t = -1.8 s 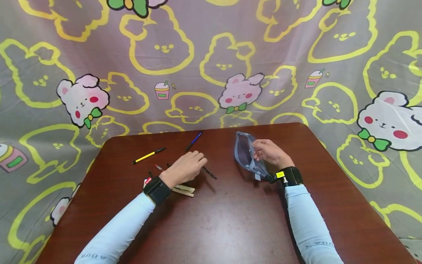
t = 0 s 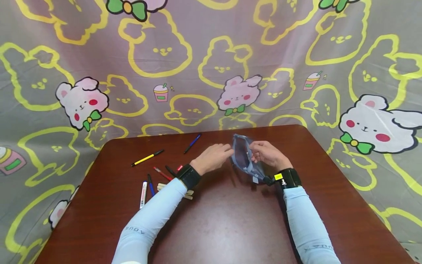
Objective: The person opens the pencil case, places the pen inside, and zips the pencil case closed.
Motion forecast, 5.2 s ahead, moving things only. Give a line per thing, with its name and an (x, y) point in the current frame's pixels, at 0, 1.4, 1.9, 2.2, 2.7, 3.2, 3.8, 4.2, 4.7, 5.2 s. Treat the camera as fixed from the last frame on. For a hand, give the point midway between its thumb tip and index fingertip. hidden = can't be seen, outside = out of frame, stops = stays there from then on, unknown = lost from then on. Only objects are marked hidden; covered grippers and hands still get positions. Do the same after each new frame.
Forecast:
black pen: (233, 163) (246, 158) (246, 159) hidden hidden hidden hidden hidden hidden hidden
black pen: (171, 172) (171, 172) (171, 172) (171, 172) (171, 172) (171, 172) (171, 172) (171, 172) (171, 172) (176, 183)
left hand: (230, 157) (242, 155) (238, 152) (231, 149) (210, 147) (194, 157) (182, 166) (178, 170) stops

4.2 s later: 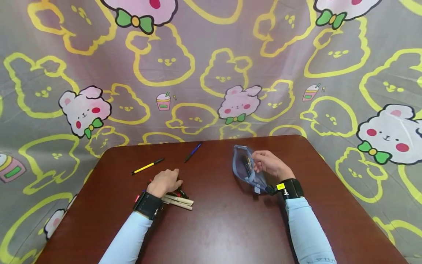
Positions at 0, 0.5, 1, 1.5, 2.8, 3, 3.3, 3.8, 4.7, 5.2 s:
black pen: (181, 192) (181, 192) (183, 192) (184, 192) (181, 191) (183, 191) (183, 190) (187, 175) (213, 172) (229, 172)
left hand: (179, 178) (177, 180) (176, 179) (179, 179) (179, 177) (180, 178) (181, 179) (188, 175) (215, 162) (231, 161)

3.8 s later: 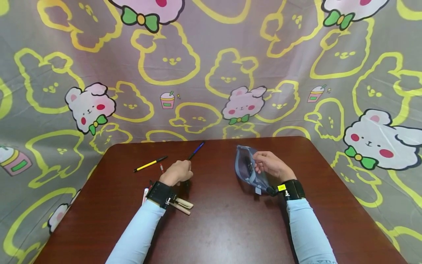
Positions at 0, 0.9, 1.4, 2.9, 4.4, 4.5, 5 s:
black pen: (189, 175) (215, 172) (232, 173) (240, 171) (248, 164) (247, 164) hidden
left hand: (189, 174) (217, 162) (233, 161) (232, 166) (244, 160) (241, 160) (232, 160)

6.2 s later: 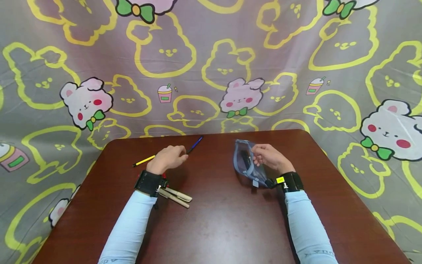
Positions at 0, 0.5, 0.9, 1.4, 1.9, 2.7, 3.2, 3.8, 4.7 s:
red pen: (165, 175) (165, 175) (166, 181) (169, 181) (178, 171) (212, 162) (223, 162) (230, 161) (242, 163)
left hand: (186, 156) (172, 169) (167, 172) (170, 167) (181, 165) (214, 155) (224, 155) (236, 156) (247, 157)

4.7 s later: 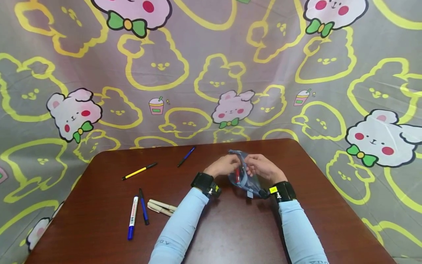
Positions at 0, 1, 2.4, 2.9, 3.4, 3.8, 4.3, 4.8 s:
beige pen: (164, 205) (164, 205) (164, 205) (166, 208) (170, 205) (175, 198) (184, 192) (202, 182)
left hand: (240, 165) (211, 170) (161, 207) (164, 208) (165, 207) (168, 198) (178, 191) (196, 178)

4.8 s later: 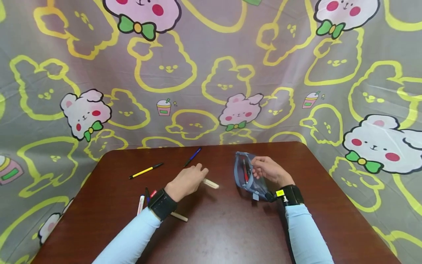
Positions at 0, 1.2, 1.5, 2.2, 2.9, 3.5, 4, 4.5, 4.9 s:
beige pen: (208, 183) (233, 172) (236, 173) (243, 176) hidden hidden hidden hidden hidden
left hand: (201, 178) (228, 167) (232, 166) (240, 169) (241, 168) (231, 165) (215, 164) (203, 174) (184, 195)

